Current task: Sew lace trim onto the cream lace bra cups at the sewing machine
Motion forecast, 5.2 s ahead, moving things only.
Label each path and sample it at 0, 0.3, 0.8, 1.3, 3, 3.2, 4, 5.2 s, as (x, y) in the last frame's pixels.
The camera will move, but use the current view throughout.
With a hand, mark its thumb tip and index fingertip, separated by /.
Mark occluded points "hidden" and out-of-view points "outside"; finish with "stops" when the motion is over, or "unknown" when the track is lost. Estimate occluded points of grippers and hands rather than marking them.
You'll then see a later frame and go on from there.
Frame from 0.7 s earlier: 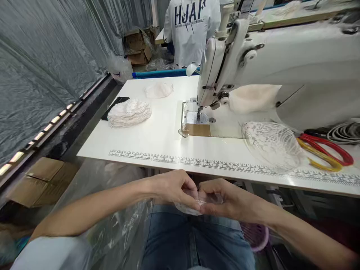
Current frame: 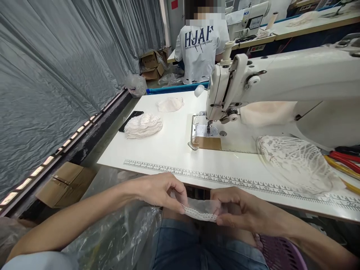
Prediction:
cream floral lace bra cup: (200, 211) (239, 161) (228, 156) (218, 154) (216, 133) (214, 134) (217, 128) (218, 128)
left hand: (186, 216)/(185, 214) (217, 156)/(218, 158) (212, 152)/(212, 155) (202, 150)/(212, 154) (205, 136)/(213, 132) (205, 135)/(212, 133) (206, 130)/(208, 134) (206, 129)/(207, 135)
right hand: (215, 221)/(220, 223) (255, 151)/(261, 159) (224, 138)/(218, 137) (219, 138)/(215, 142) unknown

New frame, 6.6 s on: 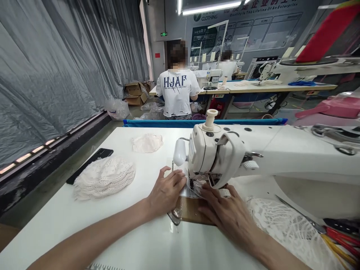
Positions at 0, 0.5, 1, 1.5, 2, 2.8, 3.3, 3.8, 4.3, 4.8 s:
cream floral lace bra cup: (200, 187) outside hidden outside outside (166, 224) (181, 224) (179, 221) (180, 218) (163, 252)
left hand: (177, 187)/(190, 181) outside unknown

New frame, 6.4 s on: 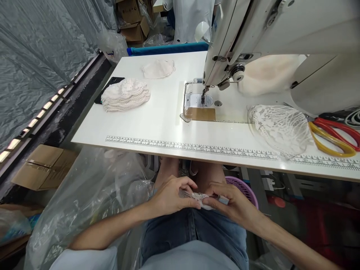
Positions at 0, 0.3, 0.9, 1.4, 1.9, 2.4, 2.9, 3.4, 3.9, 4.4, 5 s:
cream floral lace bra cup: (199, 200) (197, 193) (197, 198) (195, 199) (194, 199) (196, 200) (196, 199) (195, 196) (195, 198) (197, 203) (190, 180)
left hand: (205, 207)/(198, 191) (201, 199)/(197, 197) (200, 200)/(196, 200) (200, 200)/(197, 201) (198, 201)/(196, 200) (198, 201)/(197, 200) (196, 199)/(196, 198) (195, 195)/(193, 196) (194, 194)/(188, 194) (196, 198)/(192, 198) (190, 170)/(185, 171)
right hand: (203, 198)/(205, 205) (207, 198)/(207, 200) (201, 196)/(202, 199) (201, 198)/(201, 199) (203, 197)/(203, 201) (201, 196)/(203, 199) (199, 195)/(196, 195) (198, 199)/(196, 195) (200, 206)/(203, 210) (203, 211)/(203, 207) (191, 171)/(205, 178)

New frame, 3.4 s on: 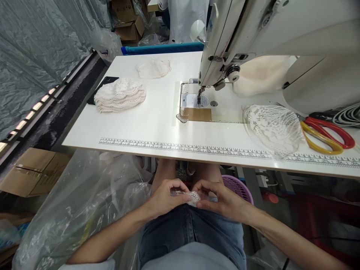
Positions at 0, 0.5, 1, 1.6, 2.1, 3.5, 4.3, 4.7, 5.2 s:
cream floral lace bra cup: (192, 198) (193, 200) (194, 205) (187, 182) (178, 124) (181, 106) (176, 99) (176, 94) (173, 113)
left hand: (193, 196)/(191, 198) (191, 196)/(186, 196) (193, 200)/(190, 200) (187, 172)/(183, 173) (200, 106)/(197, 107) (199, 101)/(195, 101) (199, 107)/(201, 109) (200, 100)/(198, 105) (190, 97)/(188, 95)
right hand: (195, 201)/(194, 197) (198, 208)/(201, 212) (201, 213)/(200, 209) (189, 173)/(202, 180) (214, 110)/(209, 118) (207, 114)/(201, 107) (209, 113)/(202, 108) stops

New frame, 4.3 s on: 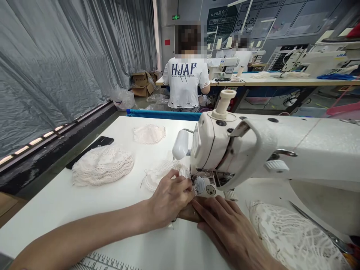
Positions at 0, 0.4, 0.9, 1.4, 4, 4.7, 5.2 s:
cream floral lace bra cup: (163, 178) (163, 172) (158, 195) hidden hidden outside outside
cream lace cup piece with sheer mesh: (295, 236) (295, 236) (295, 236) (295, 236) outside outside outside
left hand: (190, 196)/(192, 198) (190, 186)/(189, 190) (179, 177)/(177, 174) unknown

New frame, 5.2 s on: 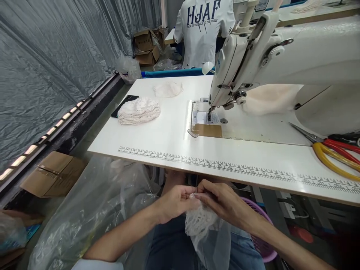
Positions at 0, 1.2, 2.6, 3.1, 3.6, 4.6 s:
cream floral lace bra cup: (198, 211) (177, 220) (187, 229) (181, 231) (171, 219) (187, 211)
cream lace cup piece with sheer mesh: (205, 227) (175, 215) (189, 223) (182, 223) (168, 214) (182, 212)
left hand: (204, 202)/(211, 199) (170, 223)/(177, 222) (178, 239)/(183, 228) (178, 234)/(177, 232) (174, 210)/(174, 212) (181, 216)/(179, 211)
right hand: (197, 193)/(200, 198) (185, 228)/(191, 228) (196, 232)/(196, 233) (194, 231)/(195, 234) (185, 204)/(182, 198) (188, 209)/(189, 209)

